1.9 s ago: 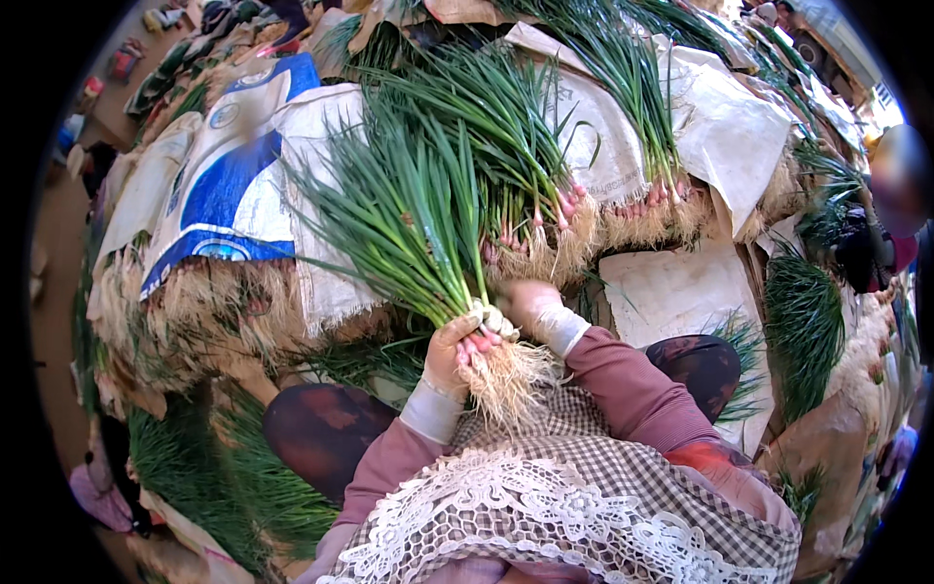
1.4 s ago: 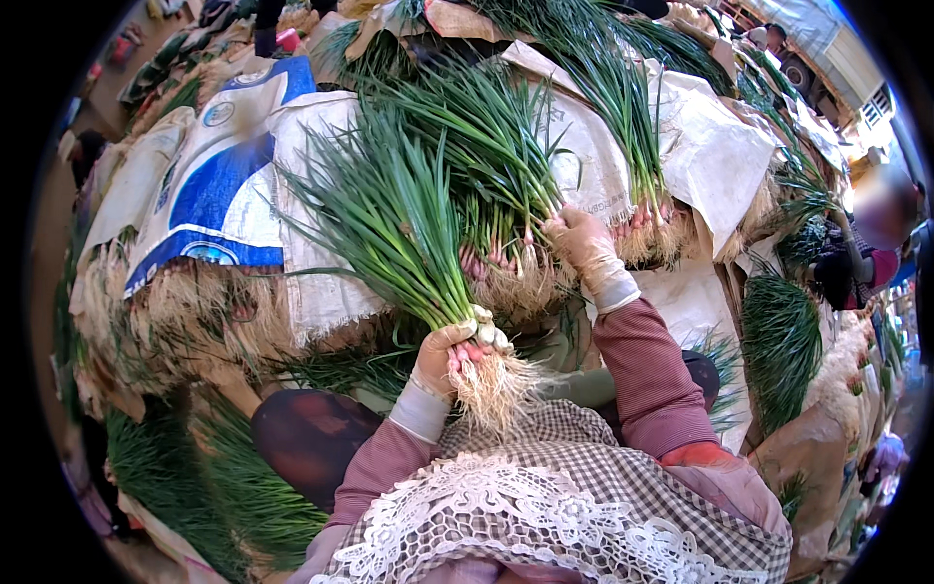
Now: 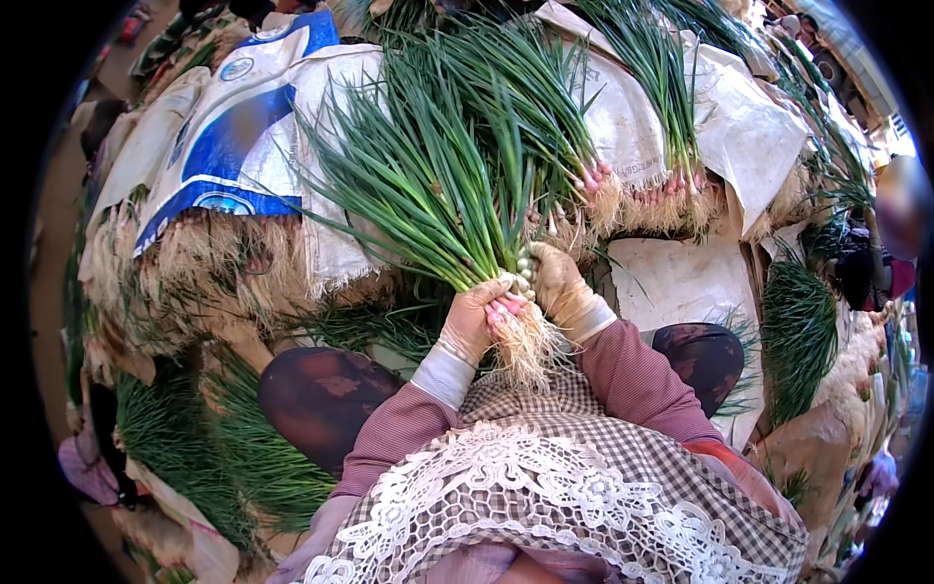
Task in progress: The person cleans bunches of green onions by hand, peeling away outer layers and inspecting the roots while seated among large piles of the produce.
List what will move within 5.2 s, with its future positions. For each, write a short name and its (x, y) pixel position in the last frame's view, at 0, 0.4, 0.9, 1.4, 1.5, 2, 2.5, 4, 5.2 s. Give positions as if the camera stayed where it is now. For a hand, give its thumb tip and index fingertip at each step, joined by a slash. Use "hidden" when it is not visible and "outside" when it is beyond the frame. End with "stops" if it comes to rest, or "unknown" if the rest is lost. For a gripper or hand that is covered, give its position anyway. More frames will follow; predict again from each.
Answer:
large bunch of green onions: (442, 219) (438, 224) (446, 220) (438, 213) (446, 212) (430, 211) (429, 212) (435, 199) (436, 221)
left hand: (499, 280)/(513, 283) (488, 284)/(498, 297) (504, 286)/(516, 289) (489, 282)/(523, 265) (496, 285)/(531, 274) (489, 272)/(508, 272) (481, 272)/(508, 261) (478, 271)/(512, 262) (489, 283)/(514, 274)
right hand: (534, 239)/(525, 246) (496, 242)/(488, 249) (510, 233)/(507, 241) (566, 188)/(566, 188) (579, 189)/(584, 188) (524, 237)/(522, 259) (525, 264)/(529, 259) (601, 161)/(608, 164) (531, 233)/(530, 237)

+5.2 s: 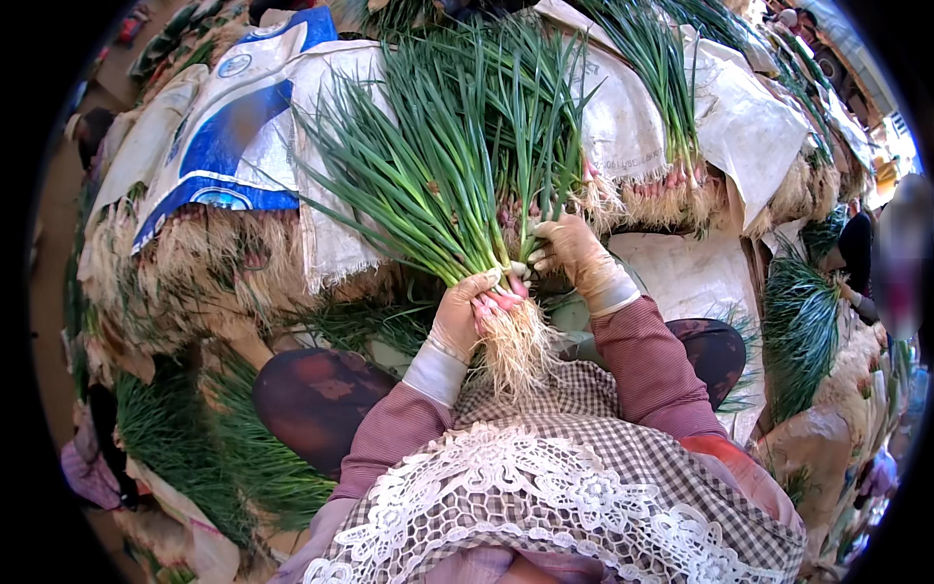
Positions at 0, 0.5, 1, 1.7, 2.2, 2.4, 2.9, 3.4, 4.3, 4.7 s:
large bunch of green onions: (436, 213) (434, 212) (436, 202) (362, 218) (368, 221) (372, 222) (379, 234) (393, 238) (392, 231) (401, 233)
left hand: (490, 276)/(516, 268) (464, 279)/(494, 266) (477, 277)/(503, 272) (414, 273)/(424, 266) (414, 280)/(439, 256) (425, 279)/(442, 267) (428, 291)/(445, 282) (450, 293)/(471, 282) (451, 283)/(468, 272) (451, 287)/(464, 278)
right hand: (533, 226)/(532, 230) (484, 252)/(480, 253) (509, 245)/(507, 249) (657, 123)/(656, 116) (604, 147)/(594, 158) (556, 213)/(554, 233) (487, 279)/(491, 281) (460, 240)/(463, 252) (499, 290)/(497, 289) (479, 295)/(485, 285)

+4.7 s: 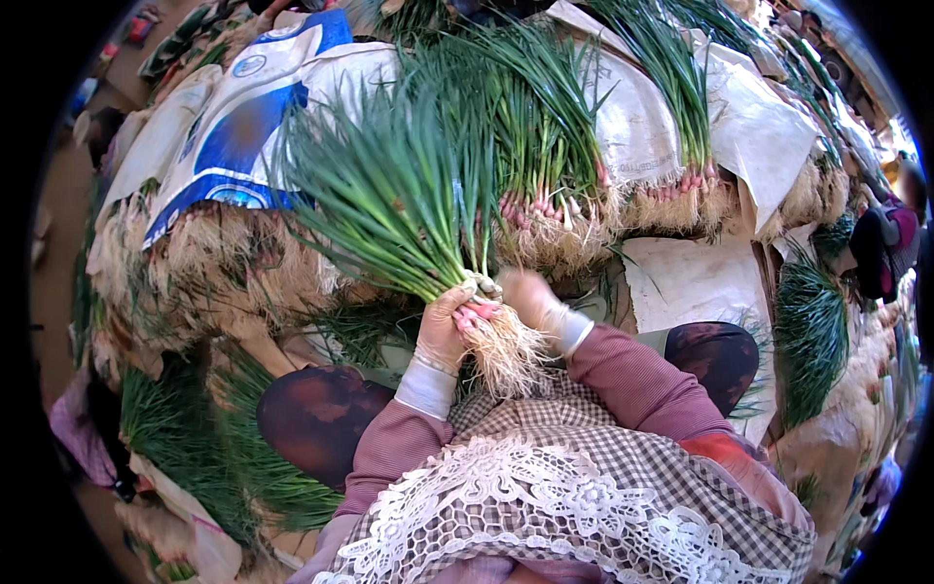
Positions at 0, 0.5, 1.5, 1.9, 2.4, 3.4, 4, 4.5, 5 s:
large bunch of green onions: (416, 234) (413, 227) (427, 213) (411, 198) (416, 202) (430, 214) (442, 223) (424, 227) (427, 229)
left hand: (465, 288)/(479, 280) (466, 292)/(489, 277) (473, 273)/(502, 259) (475, 277)/(480, 273) (490, 265)/(509, 260) (483, 275)/(513, 258) (503, 280)/(521, 272) (482, 285)/(502, 280) (464, 291)/(505, 265)
right hand: (493, 297)/(499, 288) (531, 197)/(536, 205) (691, 386)/(692, 387) (647, 172)/(642, 169) (559, 263)/(557, 244) (598, 180)/(600, 176) (511, 221)/(517, 235) (530, 278)/(536, 278) (578, 238)/(592, 229)

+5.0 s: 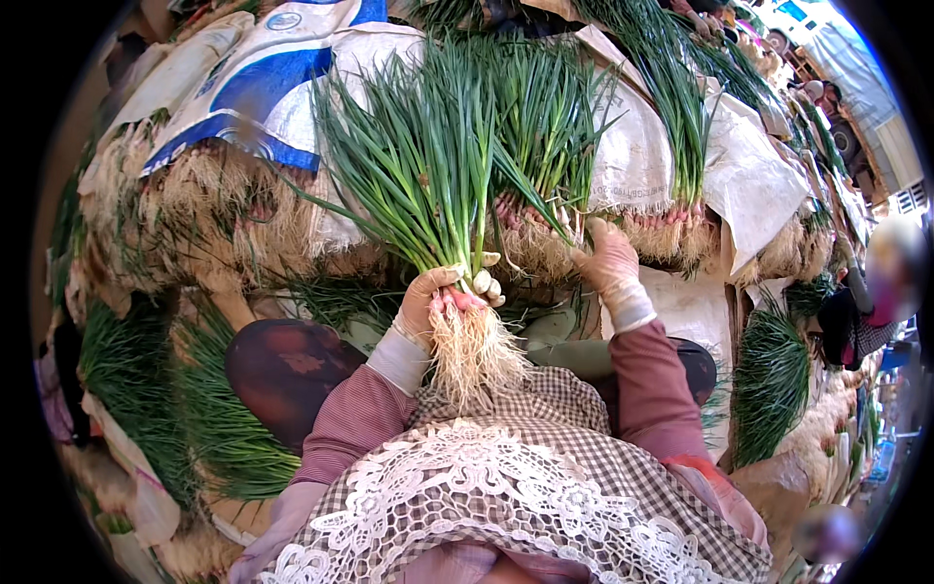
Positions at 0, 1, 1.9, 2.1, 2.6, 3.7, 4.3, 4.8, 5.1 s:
large bunch of green onions: (429, 207) (157, 405) (260, 439) (254, 436) (254, 436) hidden hidden hidden hidden
loose bundle of unpeeled green onions: (540, 146) (540, 146) (540, 146) (540, 146) (540, 146) (524, 143) (478, 117) (508, 135) (508, 135)
left hand: (453, 271)/(494, 256) (113, 423)/(110, 399) (302, 446)/(309, 446) (295, 450)/(282, 464) (327, 451)/(314, 433) (515, 178)/(497, 179) (437, 162)/(453, 163) (463, 218)/(470, 220) (435, 259)/(440, 249)
right hand: (563, 247)/(577, 241) (517, 315)/(520, 311) (531, 317)/(530, 313) (533, 316)/(531, 315) (511, 317)/(521, 313) (506, 215)/(522, 215) (456, 192)/(478, 171) (666, 211)/(684, 201) (704, 210)/(708, 203)

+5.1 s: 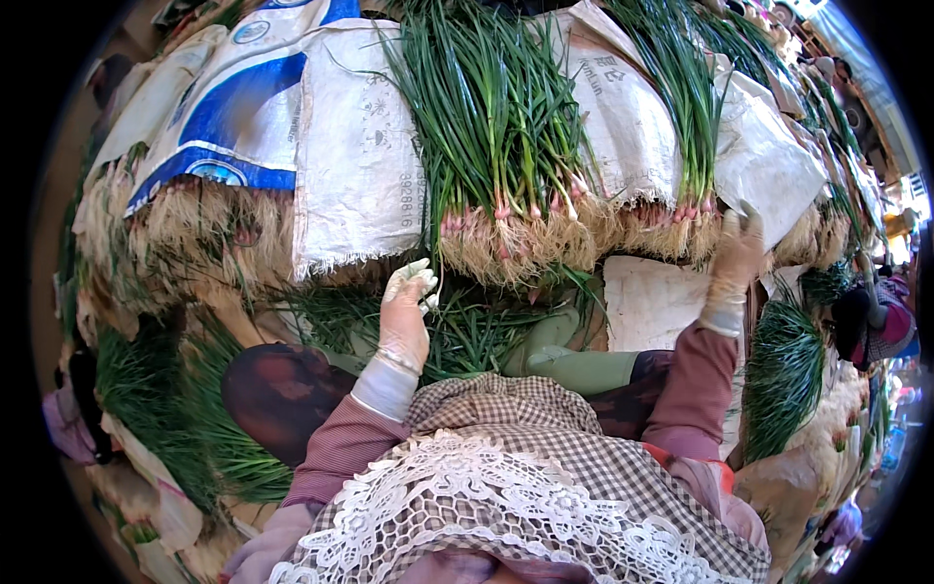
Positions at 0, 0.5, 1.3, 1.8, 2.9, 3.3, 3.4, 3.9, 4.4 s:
small bunch of green onions: hidden hidden (458, 213) (461, 229) (393, 226) (450, 241) (460, 247) (444, 231) (283, 260)
left hand: (423, 273)/(428, 262) (452, 264)/(472, 283) (446, 270)/(471, 306) (435, 282)/(489, 317) (437, 260)/(468, 276) (472, 284)/(487, 296) (474, 286)/(488, 304) (427, 288)/(496, 294) (337, 332)/(377, 328)
right hand: (716, 207)/(720, 199) (535, 163)/(535, 160) (469, 224)/(451, 234) (437, 250)/(423, 256) (536, 222)/(533, 225) (497, 262)/(479, 269) (502, 222)/(477, 232) (454, 312)/(462, 316) (575, 191)/(593, 156)

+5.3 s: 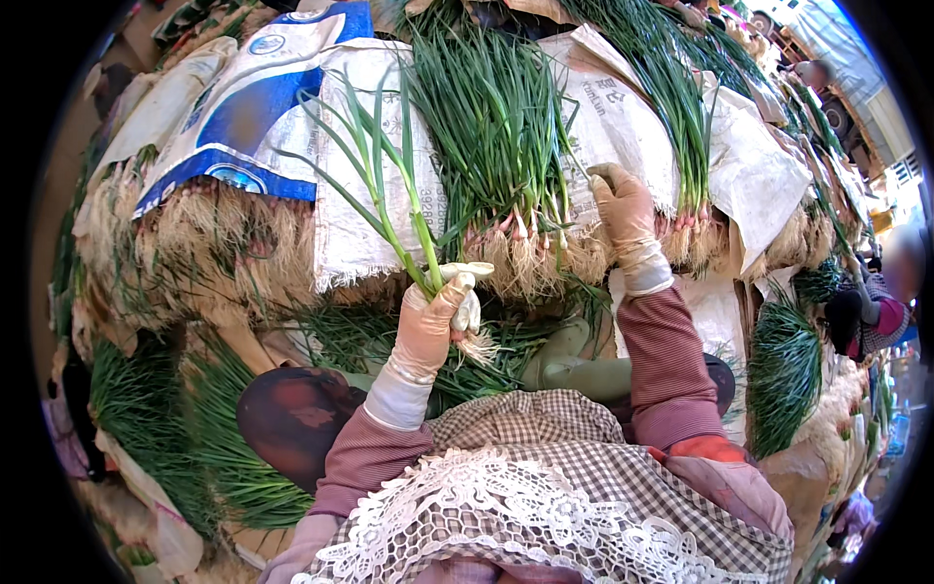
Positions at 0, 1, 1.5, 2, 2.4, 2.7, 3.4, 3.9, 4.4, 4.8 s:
small bunch of green onions: (406, 234) (410, 230) (408, 232) (421, 221) (445, 226) (479, 247) (412, 228) (469, 241) (462, 242) (478, 255)
left hand: (463, 273)/(481, 269) (455, 271)/(477, 266) (454, 272)/(476, 274) (464, 271)/(484, 276) (500, 275)/(519, 285) (520, 291)/(529, 305) (450, 250)/(470, 248) (507, 279)/(525, 287) (499, 281)/(528, 282) (523, 303)/(540, 300)
right hand: (588, 183)/(590, 176) (651, 185)/(655, 180) (587, 221)/(600, 224) (619, 159)/(607, 171) (559, 267)/(549, 274) (532, 269)/(529, 289) (560, 235)/(573, 230) (526, 316)/(528, 314) (543, 256)/(532, 270) (527, 245)/(529, 249)

